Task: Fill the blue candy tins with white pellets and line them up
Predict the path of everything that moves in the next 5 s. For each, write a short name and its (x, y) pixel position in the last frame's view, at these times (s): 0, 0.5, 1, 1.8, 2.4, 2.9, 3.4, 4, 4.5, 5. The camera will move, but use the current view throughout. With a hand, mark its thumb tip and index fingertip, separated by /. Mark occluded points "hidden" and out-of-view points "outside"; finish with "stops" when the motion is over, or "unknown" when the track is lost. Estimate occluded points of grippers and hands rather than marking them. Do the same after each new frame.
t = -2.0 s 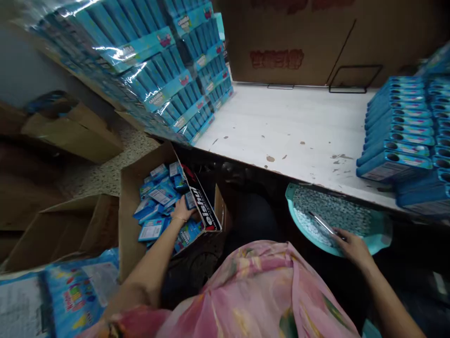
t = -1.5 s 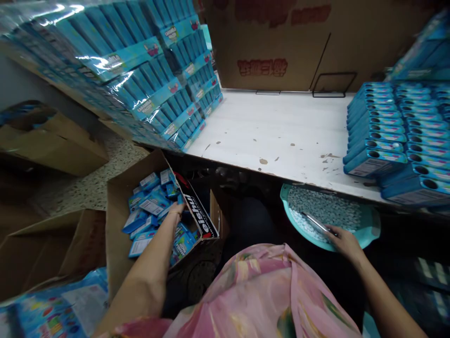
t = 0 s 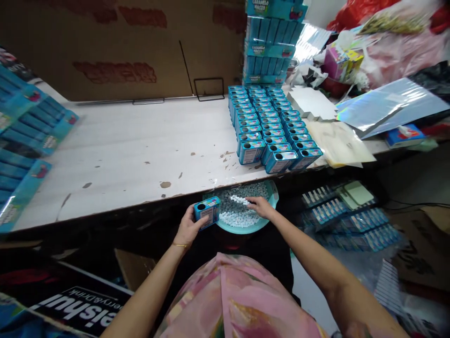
blue candy tin: (207, 211) (226, 202) (223, 202) (214, 201) (226, 203) (224, 199) (209, 203) (225, 201) (226, 204) (214, 204)
left hand: (208, 216)/(203, 205) (227, 208)/(227, 197) (223, 208)/(221, 197) (216, 207)/(211, 197) (224, 209)/(225, 197) (223, 206)/(222, 195) (210, 208)/(204, 199) (225, 207)/(225, 196) (224, 209)/(225, 199) (214, 211)/(209, 201)
right hand: (247, 206)/(243, 200) (251, 202)/(249, 198) (258, 200)/(254, 196) (255, 204)/(250, 199) (245, 198)/(244, 198) (259, 200)/(258, 197) (237, 211)/(236, 208) (253, 203)/(249, 197) (249, 203)/(246, 202) (243, 208)/(241, 203)

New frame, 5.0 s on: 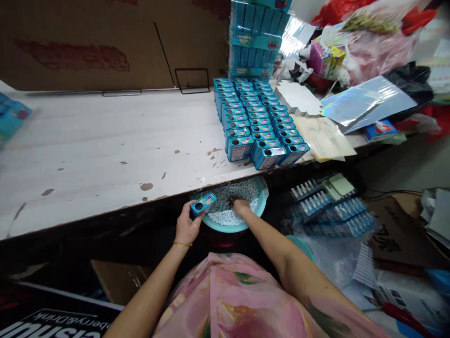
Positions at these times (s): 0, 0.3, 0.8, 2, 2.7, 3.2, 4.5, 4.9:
metal scoop: (232, 201) (230, 202) (227, 199) (233, 205) (229, 201) (244, 199) (242, 206) (242, 209)
blue candy tin: (203, 205) (203, 204) (212, 204) (201, 205) (212, 204) (208, 205) (242, 156) (242, 156)
left hand: (203, 212)/(198, 202) (203, 211)/(197, 201) (212, 210)/(212, 198) (201, 211)/(196, 202) (208, 212)/(210, 199) (198, 217)/(208, 203) unknown
right hand: (233, 206)/(231, 201) (235, 206)/(232, 201) (240, 203)/(236, 197) (235, 209)/(233, 205) (238, 204)/(238, 202) (255, 203)/(252, 199) (249, 208)/(249, 205) (247, 210)/(248, 206)

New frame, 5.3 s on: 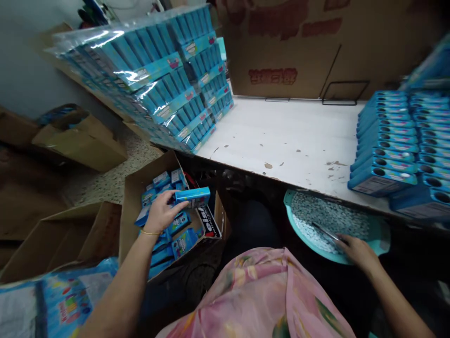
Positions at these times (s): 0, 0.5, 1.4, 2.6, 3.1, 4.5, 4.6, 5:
metal scoop: (327, 233) (347, 231) (335, 217) (335, 229) (331, 215) (317, 219) (319, 220) (339, 213)
blue candy tin: (192, 196) (260, 234) (300, 212) (303, 202) (299, 197) (296, 198) (295, 197) (311, 206)
left hand: (189, 203)/(184, 193) (253, 245)/(263, 224) (303, 215)/(300, 205) (305, 208)/(302, 196) (301, 204)/(297, 192) (298, 204)/(294, 193) (298, 203)/(293, 192) (309, 211)/(312, 200)
right hand: (337, 240)/(335, 237) (360, 242)/(356, 239) (344, 229)/(339, 220) (346, 237)/(342, 231) (339, 228)/(336, 220) (312, 222)/(311, 215) (318, 223)/(317, 217) (356, 228)/(350, 220)

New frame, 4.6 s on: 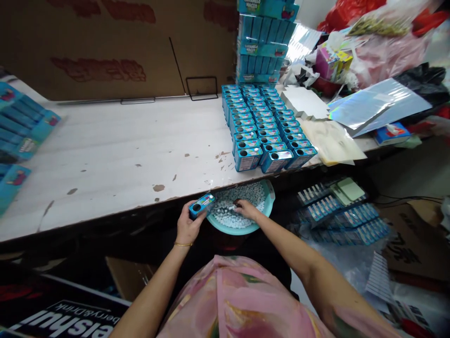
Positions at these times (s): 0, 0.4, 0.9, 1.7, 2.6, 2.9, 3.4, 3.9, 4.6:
metal scoop: (234, 207) (237, 200) (232, 201) (236, 206) (229, 204) (236, 202) (235, 210) (241, 204) (247, 198)
blue candy tin: (201, 207) (219, 205) (223, 207) (204, 208) (222, 207) (222, 206) (210, 209) (218, 207) (218, 206)
left hand: (206, 212)/(198, 202) (220, 210)/(218, 199) (224, 212)/(225, 200) (208, 213)/(201, 204) (221, 213)/(223, 201) (221, 211)/(222, 201) (212, 215)/(208, 205) (217, 213)/(216, 202) (220, 211)/(217, 199)
right hand: (235, 210)/(232, 205) (249, 205)/(245, 200) (241, 201)/(240, 200) (235, 211)/(233, 207) (238, 206)/(240, 203) (246, 205)/(248, 203) (239, 214)/(237, 210) (252, 208)/(248, 204) (263, 205)/(258, 199)

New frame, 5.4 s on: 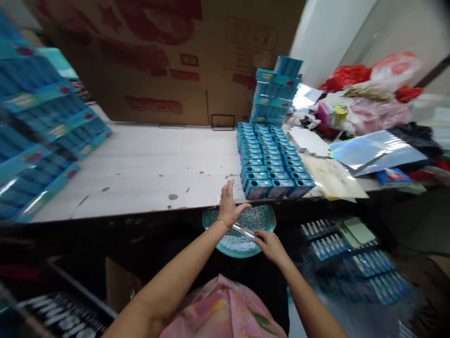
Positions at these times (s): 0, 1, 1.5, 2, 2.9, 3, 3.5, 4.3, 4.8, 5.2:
metal scoop: (245, 232) (242, 231) (250, 228) (235, 226) (241, 218) (240, 218) (250, 227) (240, 217) (238, 216) (238, 226)
blue candy tin: hidden outside (171, 299) (184, 275) (225, 221) (226, 221) (213, 219) (222, 220) (222, 221) (209, 218)
left hand: (245, 200)/(231, 180) outside (167, 283)/(176, 278) (174, 288)/(179, 268) (226, 227)/(228, 216) (226, 227)/(229, 216) (212, 225)/(210, 214) (219, 226)/(221, 215) (220, 228)/(223, 217) (208, 226)/(206, 216)
right hand: (255, 237)/(252, 232) (246, 238)/(248, 235) (257, 232)/(256, 228) (236, 230)/(233, 224) (252, 221)/(248, 214) (249, 220)/(246, 215) (259, 229)/(255, 225) (253, 224)/(248, 219) (250, 219)/(248, 219) (239, 232)/(237, 227)

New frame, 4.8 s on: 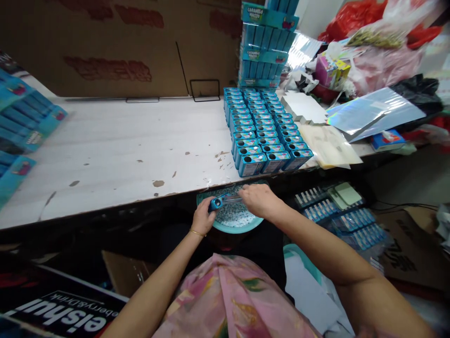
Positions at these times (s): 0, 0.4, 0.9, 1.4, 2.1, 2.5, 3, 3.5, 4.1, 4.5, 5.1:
metal scoop: (232, 196) (233, 204) (237, 198) (229, 201) (231, 205) (235, 198) (228, 202) (244, 206) (232, 200) (229, 201) (247, 192)
blue candy tin: (217, 203) (202, 202) (207, 202) (219, 204) (199, 204) (209, 202) (219, 204) (210, 204) (201, 202) (215, 204) (204, 199)
left hand: (215, 210)/(217, 199) (202, 210)/(198, 200) (206, 209)/(203, 199) (217, 210)/(220, 199) (200, 211)/(195, 202) (206, 209)/(205, 199) (217, 210)/(219, 199) (205, 212)/(205, 201) (200, 209)/(197, 200) (213, 211)/(215, 199) (201, 209)/(199, 196)
right hand: (245, 198)/(243, 198) (235, 210)/(233, 205) (248, 204)/(244, 199) (239, 201)/(239, 199) (228, 210)/(226, 204) (248, 205)/(243, 201) (239, 202)/(239, 199) (251, 206)/(249, 203) (243, 206)/(239, 203) (240, 203)/(239, 199) (262, 201)/(257, 195)

